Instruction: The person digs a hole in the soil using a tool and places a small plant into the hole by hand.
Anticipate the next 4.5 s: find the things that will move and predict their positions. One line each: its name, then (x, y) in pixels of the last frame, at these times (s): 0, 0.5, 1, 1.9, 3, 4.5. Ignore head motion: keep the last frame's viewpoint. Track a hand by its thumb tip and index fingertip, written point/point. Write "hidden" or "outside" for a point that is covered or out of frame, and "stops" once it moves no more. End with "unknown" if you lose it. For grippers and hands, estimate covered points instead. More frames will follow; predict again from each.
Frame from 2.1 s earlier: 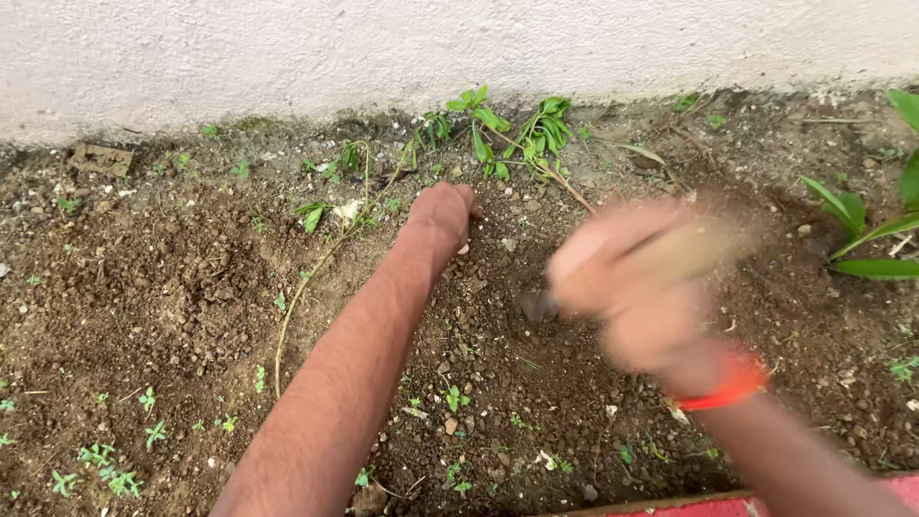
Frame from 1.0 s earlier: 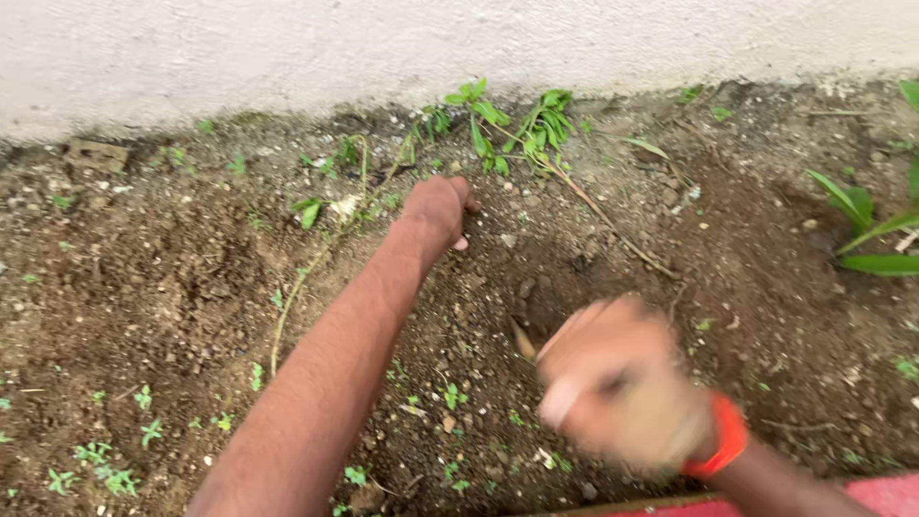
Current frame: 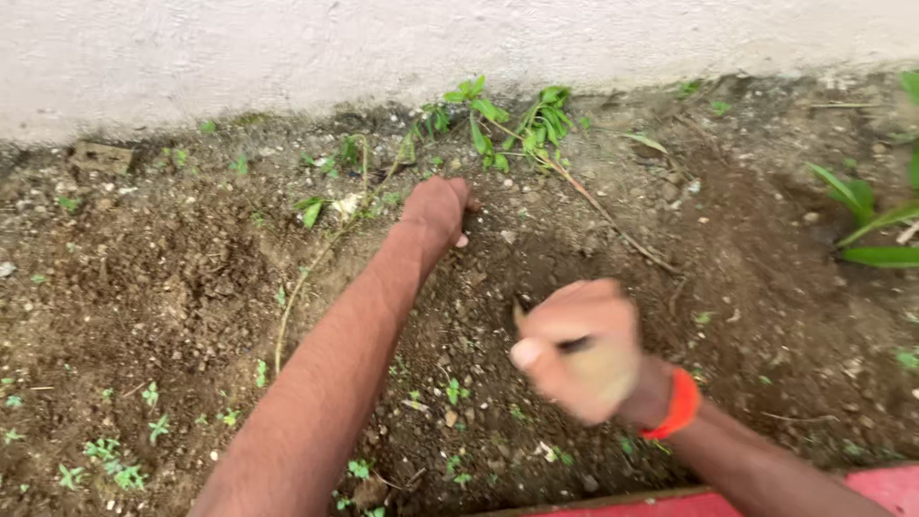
wooden-handled digging tool: (574, 346) (632, 226) (611, 239) (609, 250) (654, 305) (652, 253)
left hand: (464, 226)/(468, 213) (465, 198)/(481, 219) (461, 201)/(475, 215) (467, 259)/(463, 241) (488, 286)/(520, 225) (498, 236)/(490, 197)
right hand: (530, 359)/(551, 373) (650, 174)/(611, 237) (585, 204)/(595, 240) (595, 187)/(607, 246) (637, 269)/(643, 324) (654, 206)/(666, 264)

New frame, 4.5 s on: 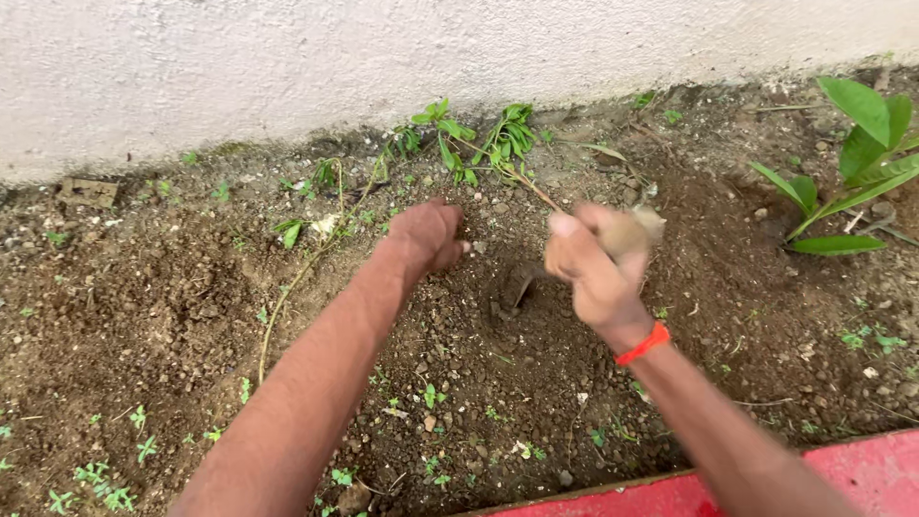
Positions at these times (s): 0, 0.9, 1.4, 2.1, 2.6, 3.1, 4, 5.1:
wooden-handled digging tool: (586, 253) (640, 182) (579, 228) (602, 299) (598, 370) (611, 208) (384, 145) (398, 148)
left hand: (466, 245)/(457, 208) (457, 224)/(460, 233) (443, 238)/(443, 248) (458, 246)/(466, 200) (450, 247)/(449, 238) (578, 251)/(578, 240) (416, 162)/(402, 197) (429, 171)/(416, 198)
right hand: (583, 209)/(601, 263) (634, 146)/(634, 216) (554, 214)/(579, 256) (586, 268)/(606, 315) (584, 354)/(601, 388) (653, 120)/(641, 149) (490, 317)/(516, 295) (503, 299)/(517, 276)

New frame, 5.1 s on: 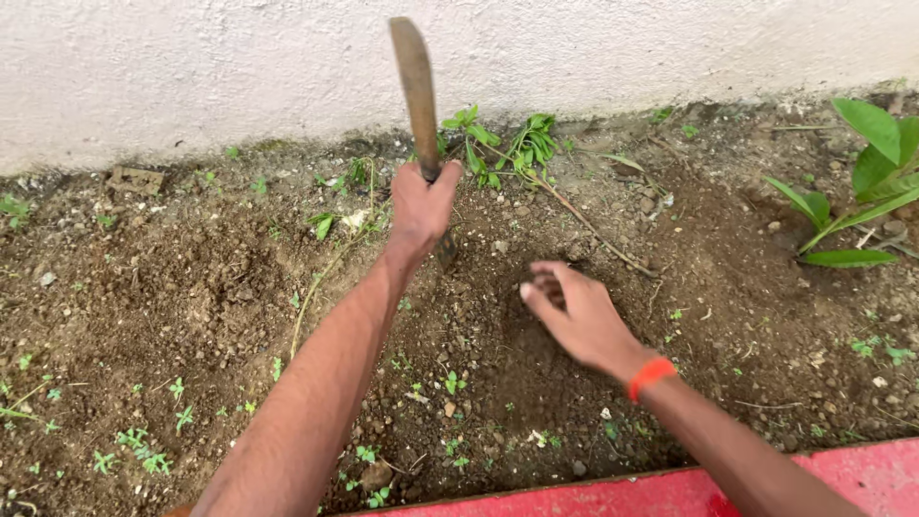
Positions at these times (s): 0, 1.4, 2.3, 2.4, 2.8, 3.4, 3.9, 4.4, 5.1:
wooden-handled digging tool: (427, 146) (407, 148) (605, 214) (627, 226) (625, 242) (667, 265) (670, 249) (573, 309) (644, 253)
left hand: (454, 169)/(441, 194) (433, 158)/(428, 192) (590, 274)/(583, 245) (581, 302)/(582, 232) (492, 287)/(511, 222) (486, 287)/(506, 224) (479, 263)/(467, 247) (482, 247)/(479, 232) (458, 254)/(460, 255)
right hand: (521, 292)/(534, 272) (499, 343)/(514, 307) (598, 170)/(599, 191) (628, 153)/(639, 194) (624, 183)/(630, 228) (668, 229)/(679, 270) (662, 208)/(668, 265) (522, 310)/(558, 333) (635, 202)/(644, 223)

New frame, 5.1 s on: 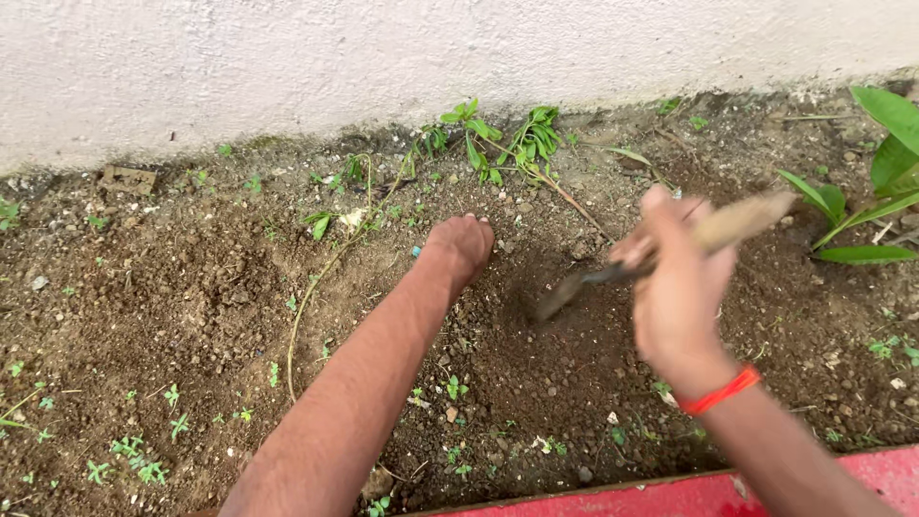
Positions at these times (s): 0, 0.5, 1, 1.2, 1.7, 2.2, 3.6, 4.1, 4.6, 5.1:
wooden-handled digging tool: (653, 256) (607, 283) (548, 371) (602, 255) (603, 245) (649, 276) (665, 275) (675, 208) (512, 403) (569, 349)
left hand: (460, 252)/(462, 253) (466, 222)/(472, 229) (479, 231)/(483, 237) (479, 232)/(486, 243) (500, 275)/(489, 238) (530, 297)/(524, 291) (439, 238)/(470, 199) (442, 234)/(454, 226) (451, 233)/(458, 227) (438, 219)/(447, 222)
right hand: (645, 201)/(654, 224) (578, 249)/(591, 283) (513, 354)/(519, 355) (578, 237)/(584, 214) (585, 211)/(601, 253) (632, 237)/(656, 285) (679, 230)/(692, 271) (679, 151)/(691, 216) (480, 427)/(516, 425) (525, 343)/(571, 361)

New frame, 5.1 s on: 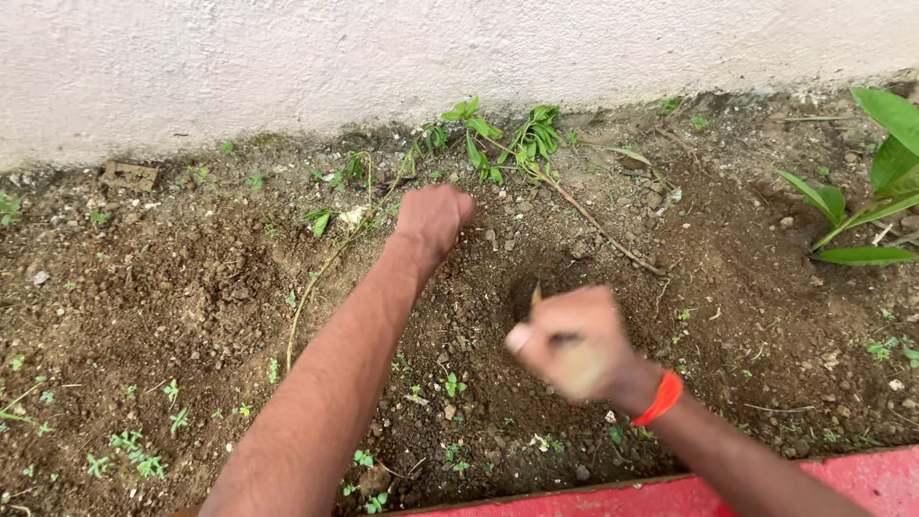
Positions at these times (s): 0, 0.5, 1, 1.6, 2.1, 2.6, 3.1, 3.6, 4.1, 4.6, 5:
wooden-handled digging tool: (564, 342) (669, 150) (628, 282) (655, 288) (626, 291) (631, 329) (664, 285) (713, 281) (635, 283) (607, 325) (638, 286)
left hand: (435, 215)/(444, 218) (442, 229)/(442, 225) (445, 236)/(479, 206) (473, 219)/(487, 231) (463, 240)/(489, 209) (453, 248)/(483, 228) (465, 249)/(501, 209) (464, 252)/(493, 214) (460, 244)/(486, 216) (468, 256)/(474, 237) (494, 234)/(515, 208)
right hand: (521, 335)/(566, 354) (689, 78)/(679, 153) (611, 251)/(634, 292) (669, 236)/(668, 296) (623, 251)/(628, 294) (624, 289)/(634, 335) (699, 235)/(695, 280) (780, 228)/(768, 259) (647, 251)/(628, 291) (604, 300)/(593, 330) (632, 252)/(636, 290)

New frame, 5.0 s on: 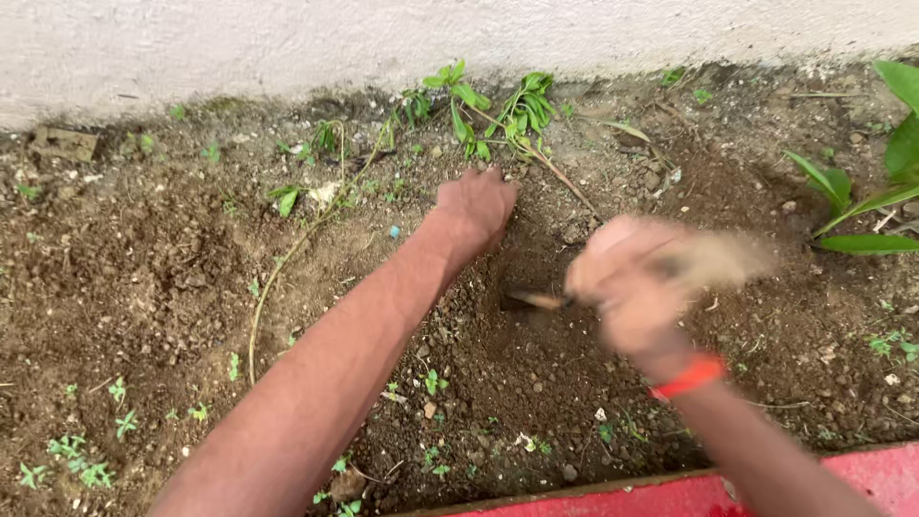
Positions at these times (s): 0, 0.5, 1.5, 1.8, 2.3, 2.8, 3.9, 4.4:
wooden-handled digging tool: (639, 280) (562, 366) (627, 294) (679, 156) (662, 324) (595, 400) (572, 385) (648, 203)
left hand: (480, 213)/(504, 184) (470, 231)/(500, 197) (460, 224)/(495, 196) (462, 220)/(499, 193) (462, 222)/(498, 191) (466, 226)/(502, 193) (468, 216)/(503, 192) (469, 208)/(496, 200)
right hand: (635, 242)/(637, 284) (522, 347)/(541, 366) (619, 252)/(620, 278) (712, 26)/(707, 126) (685, 278)/(647, 316) (602, 425)/(598, 437) (535, 428)/(573, 443) (636, 127)/(660, 174)

